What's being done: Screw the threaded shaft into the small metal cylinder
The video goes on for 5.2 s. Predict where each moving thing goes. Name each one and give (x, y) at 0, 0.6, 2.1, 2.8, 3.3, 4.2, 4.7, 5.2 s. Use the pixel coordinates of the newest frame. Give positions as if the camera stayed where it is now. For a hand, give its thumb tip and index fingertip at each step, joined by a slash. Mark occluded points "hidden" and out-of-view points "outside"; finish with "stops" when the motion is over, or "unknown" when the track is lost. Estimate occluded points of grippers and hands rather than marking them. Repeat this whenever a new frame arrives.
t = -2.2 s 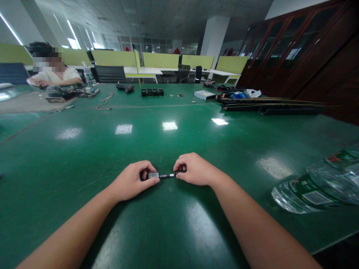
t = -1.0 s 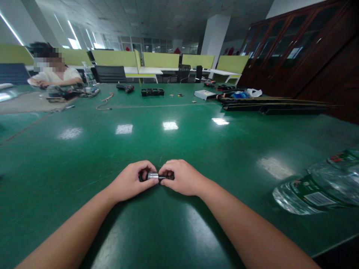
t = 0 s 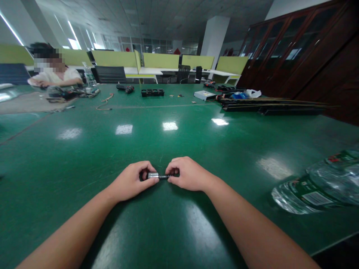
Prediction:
black coiled threaded piece: (173, 176) (182, 170) (167, 176) (171, 176) (173, 174) (173, 176) (168, 176) (167, 176)
right hand: (171, 179)/(167, 177) (180, 173)/(176, 172) (163, 180)/(160, 178) (168, 179)/(164, 177) (170, 178)/(166, 176) (169, 179)/(165, 177) (161, 179)/(160, 177) (162, 181)/(160, 178)

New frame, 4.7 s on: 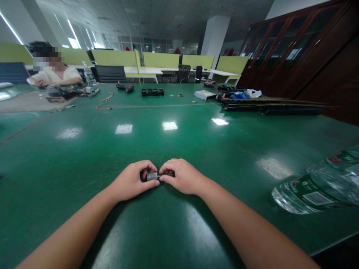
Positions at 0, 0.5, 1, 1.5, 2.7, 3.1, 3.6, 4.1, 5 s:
black coiled threaded piece: (168, 176) (167, 176) (169, 176) (170, 176) (175, 173) (180, 171) (167, 177) stops
right hand: (161, 179)/(160, 177) (162, 180)/(159, 178) (164, 180)/(161, 178) (166, 179)/(163, 177) (171, 178)/(167, 176) (177, 175)/(173, 173) (161, 181)/(158, 178) (163, 183)/(159, 178) (165, 180)/(162, 178)

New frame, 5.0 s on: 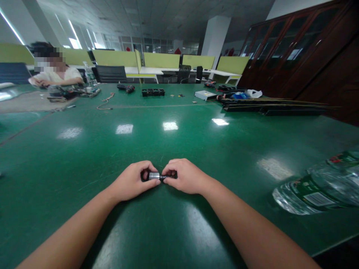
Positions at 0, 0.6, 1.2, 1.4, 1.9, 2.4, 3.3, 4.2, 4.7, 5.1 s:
black coiled threaded piece: (169, 176) (171, 176) (173, 175) (174, 175) (182, 170) (170, 175) (169, 176) (172, 175) (177, 173) (183, 169)
right hand: (166, 180)/(162, 178) (167, 180)/(164, 178) (170, 179)/(166, 178) (170, 179)/(166, 177) (180, 174)/(177, 172) (163, 179)/(160, 178) (165, 181)/(162, 179) (168, 179)/(164, 177) (172, 176)/(169, 175) (182, 172)/(178, 170)

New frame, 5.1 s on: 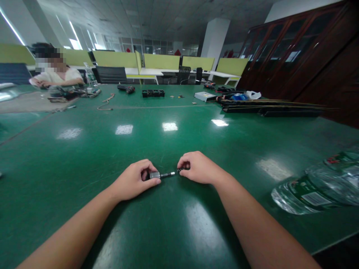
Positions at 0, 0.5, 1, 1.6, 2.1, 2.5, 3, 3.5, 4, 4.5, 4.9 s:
black coiled threaded piece: (183, 169) (169, 175) (168, 177) (169, 177) (170, 176) (171, 176) (175, 175) (183, 172) (170, 175) stops
right hand: (182, 172)/(178, 171) (161, 179)/(160, 177) (165, 183)/(162, 178) (166, 181)/(163, 178) (166, 181)/(163, 178) (166, 181)/(163, 178) (171, 179)/(168, 177) (182, 177)/(178, 175) (163, 180)/(161, 178) (165, 183)/(162, 179) (166, 182)/(162, 179)

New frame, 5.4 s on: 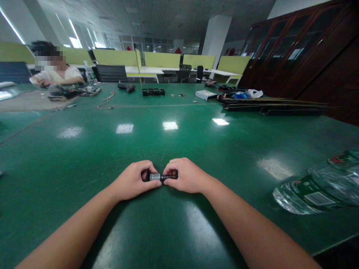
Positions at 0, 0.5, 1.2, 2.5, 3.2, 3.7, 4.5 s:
black coiled threaded piece: (171, 177) (173, 176) (177, 173) (170, 176) stops
right hand: (167, 182)/(165, 179) (169, 181)/(167, 179) (174, 179)/(171, 176) (167, 182)/(163, 176) stops

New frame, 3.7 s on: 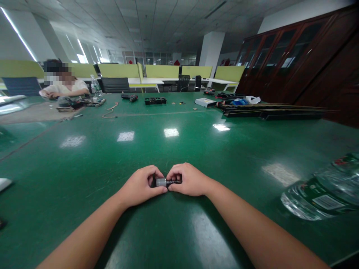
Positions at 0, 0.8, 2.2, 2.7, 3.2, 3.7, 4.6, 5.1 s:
black coiled threaded piece: (174, 182) (175, 182) (188, 176) (175, 180) (175, 181) (175, 182) (179, 182) (190, 174)
right hand: (170, 189)/(168, 184) (171, 188)/(167, 184) (185, 182)/(182, 179) (169, 185)/(165, 179) (171, 187)/(167, 183) (171, 189)/(168, 184) (175, 189)/(172, 185) (187, 180)/(185, 177)

